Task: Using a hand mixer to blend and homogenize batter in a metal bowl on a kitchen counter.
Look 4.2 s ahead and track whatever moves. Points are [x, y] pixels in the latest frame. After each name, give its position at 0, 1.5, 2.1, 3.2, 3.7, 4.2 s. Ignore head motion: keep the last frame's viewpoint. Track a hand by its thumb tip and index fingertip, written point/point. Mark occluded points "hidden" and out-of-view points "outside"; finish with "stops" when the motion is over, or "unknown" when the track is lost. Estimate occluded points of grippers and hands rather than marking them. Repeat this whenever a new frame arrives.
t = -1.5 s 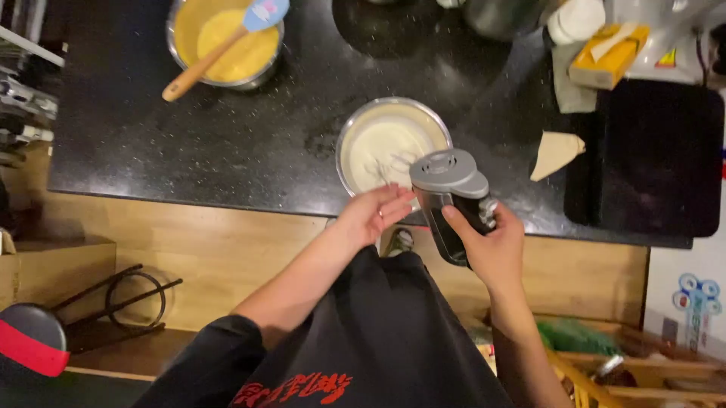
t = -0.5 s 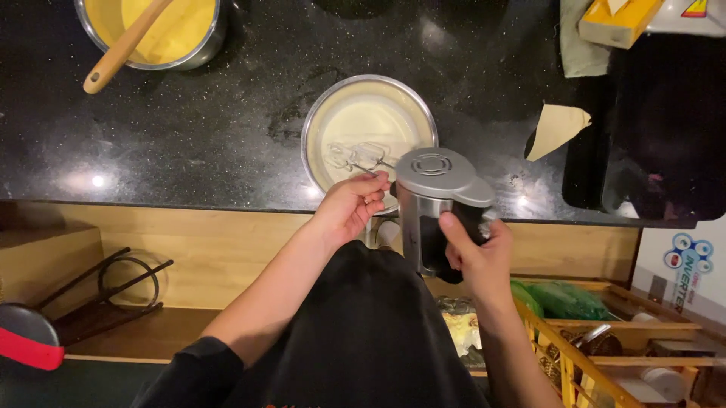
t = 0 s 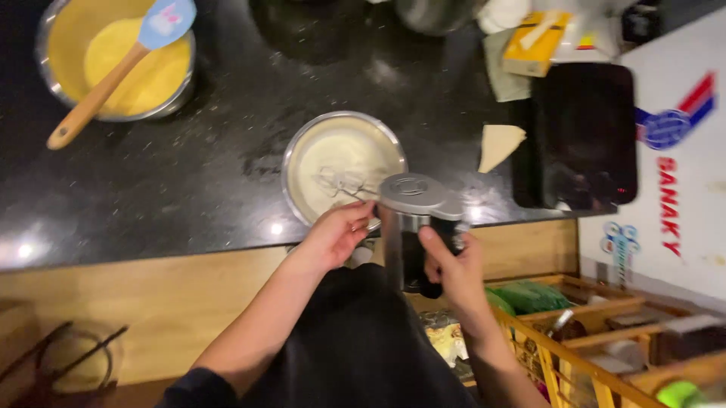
black and silver electric hand mixer: [417, 230] [393, 243] [373, 200] [444, 205] [407, 217] [407, 206]
left hand: [375, 203]/[374, 202] [360, 221]/[357, 223] [264, 196]/[292, 199] [324, 388]/[322, 384] [284, 336]/[279, 340] [377, 165]/[380, 143]
right hand: [423, 230]/[433, 252] [390, 269]/[404, 253] [354, 183]/[394, 191] [427, 184]/[465, 197] [386, 197]/[417, 198] [377, 190]/[412, 197]

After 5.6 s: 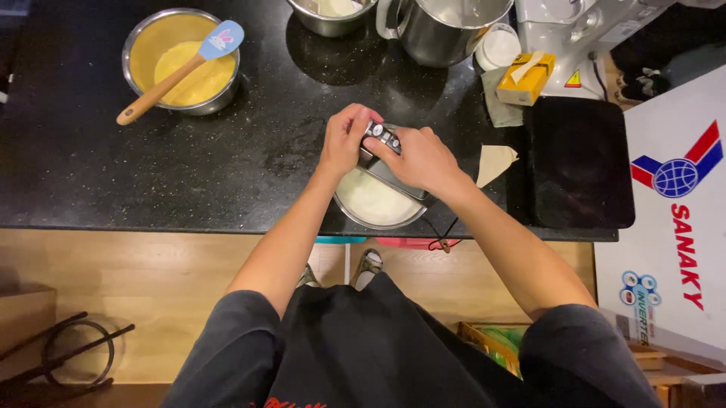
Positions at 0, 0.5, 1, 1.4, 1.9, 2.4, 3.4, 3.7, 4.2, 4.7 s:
black and silver electric hand mixer: [392, 162] [425, 178] [394, 199] [388, 165] [424, 175] [389, 193] [392, 199] [383, 174] [383, 194] [392, 193]
left hand: [365, 107]/[382, 120] [407, 125]/[420, 137] [373, 141]/[386, 151] [362, 111]/[376, 122] [406, 119]/[418, 129] [337, 155]/[349, 141] [245, 324]/[250, 332] [217, 310]/[223, 315] [215, 340]/[219, 351] [222, 312]/[226, 315]
right hand: [368, 141]/[398, 159] [406, 159]/[433, 177] [371, 179]/[401, 194] [363, 146]/[394, 161] [403, 153]/[431, 171] [370, 173]/[400, 185] [381, 172]/[415, 202] [373, 145]/[403, 175] [379, 163]/[409, 193] [388, 162]/[412, 188]

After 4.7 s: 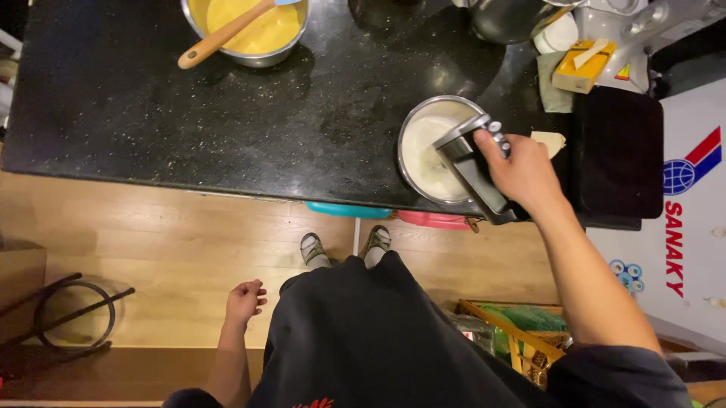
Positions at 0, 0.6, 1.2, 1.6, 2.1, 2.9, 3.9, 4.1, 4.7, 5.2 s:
black and silver electric hand mixer: [479, 167] [480, 168] [484, 166] [479, 153] [481, 161] [496, 160] [493, 153] [495, 159] [484, 153] [493, 169]
left hand: [259, 277]/[261, 280] [375, 154]/[380, 159] [394, 142]/[396, 146] [393, 141]/[397, 147] [391, 144]/[396, 149] [392, 148]/[398, 154] [393, 155]/[399, 159] stops
right hand: [482, 134]/[499, 163] [472, 137]/[492, 163] [476, 143]/[497, 167] [475, 127]/[493, 154] [480, 133]/[491, 156] [491, 135]/[506, 156] [491, 119]/[500, 144] [496, 123]/[502, 148] [491, 116]/[493, 140] [494, 131]/[495, 164]

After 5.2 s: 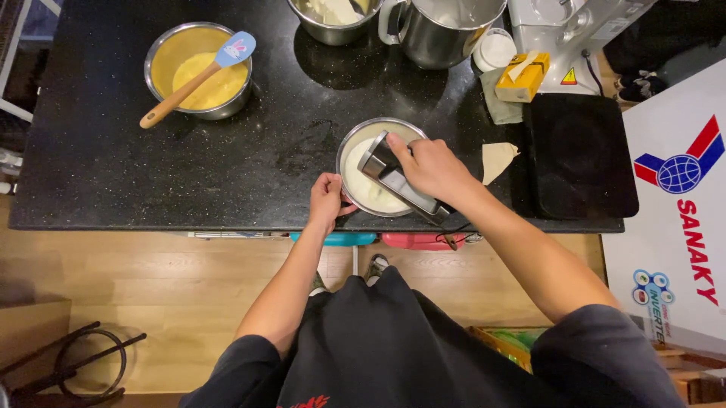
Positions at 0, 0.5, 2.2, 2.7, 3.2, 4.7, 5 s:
black and silver electric hand mixer: [402, 176] [390, 154] [434, 149] [430, 148] [418, 148] [393, 158] [392, 137]
right hand: [387, 140]/[410, 171] [383, 120]/[401, 152] [424, 117]/[449, 150] [420, 122]/[452, 152] [403, 125]/[425, 151] [376, 152]/[400, 149] [375, 133]/[404, 125]

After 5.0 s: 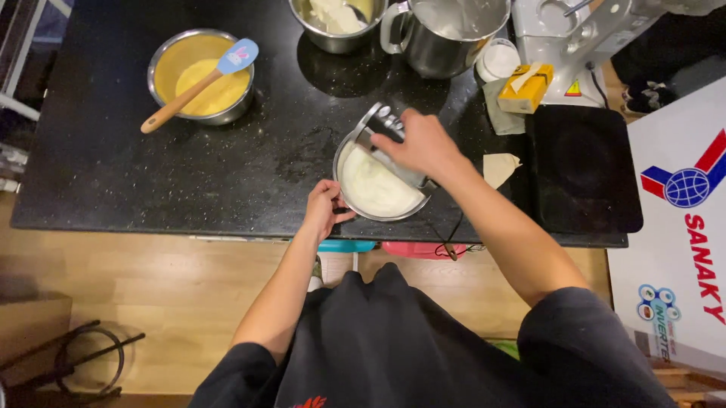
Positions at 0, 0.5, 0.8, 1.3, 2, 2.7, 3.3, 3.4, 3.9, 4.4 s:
black and silver electric hand mixer: [389, 145] [419, 166] [402, 177] [384, 152] [388, 172] [398, 152] [395, 174] [385, 175] [383, 162] [389, 177]
right hand: [372, 140]/[402, 133] [404, 141]/[432, 152] [379, 158]/[409, 166] [368, 131]/[396, 140] [378, 140]/[400, 163] [394, 115]/[410, 143] [391, 136]/[405, 171] [382, 137]/[395, 171] [369, 157]/[388, 124] [373, 167]/[380, 125]

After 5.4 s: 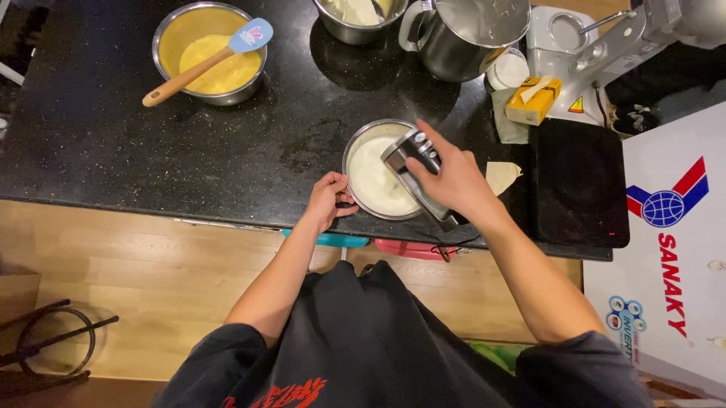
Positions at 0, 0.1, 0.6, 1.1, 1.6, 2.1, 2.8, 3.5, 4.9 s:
black and silver electric hand mixer: [422, 177] [415, 179] [410, 154] [402, 166] [410, 165] [411, 169] [412, 163] [410, 165] [396, 154]
right hand: [408, 165]/[416, 123] [400, 169]/[407, 128] [403, 142]/[410, 104] [395, 154]/[399, 115] [402, 156]/[410, 118] [400, 156]/[407, 119] [407, 151]/[414, 114] [403, 153]/[410, 117] [387, 137]/[391, 100]

